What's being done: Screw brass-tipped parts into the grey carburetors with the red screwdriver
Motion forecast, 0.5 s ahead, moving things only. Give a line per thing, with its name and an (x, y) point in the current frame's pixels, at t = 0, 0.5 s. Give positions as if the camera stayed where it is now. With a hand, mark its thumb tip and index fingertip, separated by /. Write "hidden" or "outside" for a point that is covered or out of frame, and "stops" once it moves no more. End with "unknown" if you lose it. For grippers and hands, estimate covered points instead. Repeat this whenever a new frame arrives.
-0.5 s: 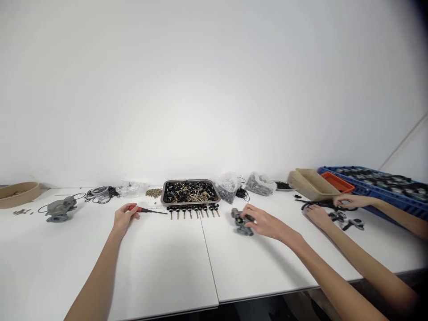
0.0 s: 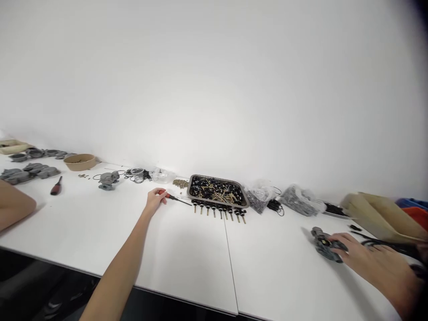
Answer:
grey carburetor: (304, 239) (327, 242)

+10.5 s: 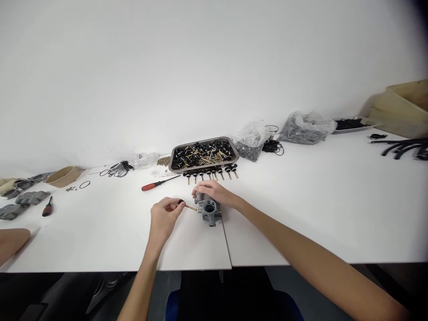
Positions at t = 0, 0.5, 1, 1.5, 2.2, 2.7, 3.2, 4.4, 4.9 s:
brass shaft with black head: (187, 206) (186, 207) (188, 209) (201, 210) (199, 213) stops
left hand: (185, 203)/(181, 204) (185, 204)/(181, 204) (185, 210)/(181, 208) (197, 217)/(197, 213) stops

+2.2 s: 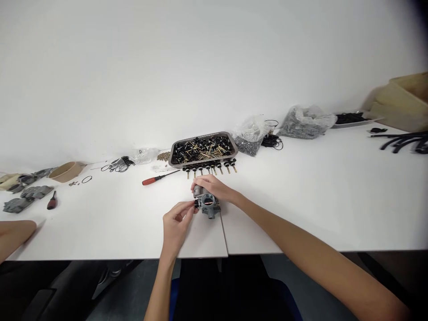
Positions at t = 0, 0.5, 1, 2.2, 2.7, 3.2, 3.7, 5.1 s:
red-handled screwdriver: (156, 178) (156, 178) (156, 178) (156, 178) (156, 178) (159, 179) (145, 169) (146, 173)
left hand: (195, 208)/(197, 202) (195, 206)/(196, 202) (195, 204)/(195, 202) (193, 204)/(194, 203) (195, 205)/(195, 203) (157, 178)/(155, 173) (140, 168)/(140, 169) (137, 170)/(140, 174)
right hand: (194, 180)/(193, 191) (194, 180)/(193, 191) (194, 180)/(193, 191) (194, 182)/(193, 192) (194, 182)/(194, 193) (196, 176)/(193, 184) (197, 176)/(195, 186) (191, 153)/(190, 154)

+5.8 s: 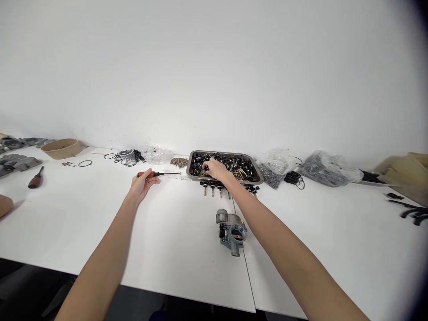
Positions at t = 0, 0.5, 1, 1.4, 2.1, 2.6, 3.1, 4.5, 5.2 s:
small copper-coloured disc: hidden hidden (228, 176) (235, 218) (232, 227) (234, 228) (234, 230) stops
right hand: (206, 172)/(204, 170) (207, 168)/(207, 169) (229, 176)/(226, 174) (242, 219)/(237, 217) (241, 232)/(232, 229) (238, 233)/(234, 227) (238, 232)/(239, 231) (233, 190)/(230, 194) (232, 191)/(230, 196)

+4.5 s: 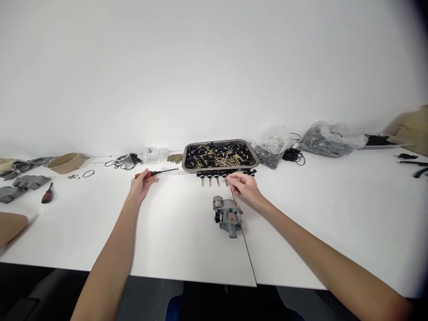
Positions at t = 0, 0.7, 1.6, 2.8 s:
red-handled screwdriver: (152, 174) (151, 173) (178, 175) (186, 180)
left hand: (148, 170)/(149, 173) (143, 170)/(147, 172) (171, 169)/(175, 173) (183, 173)/(186, 178)
right hand: (226, 177)/(225, 182) (226, 178)/(225, 183) (221, 187)/(219, 181) (218, 191)/(220, 189)

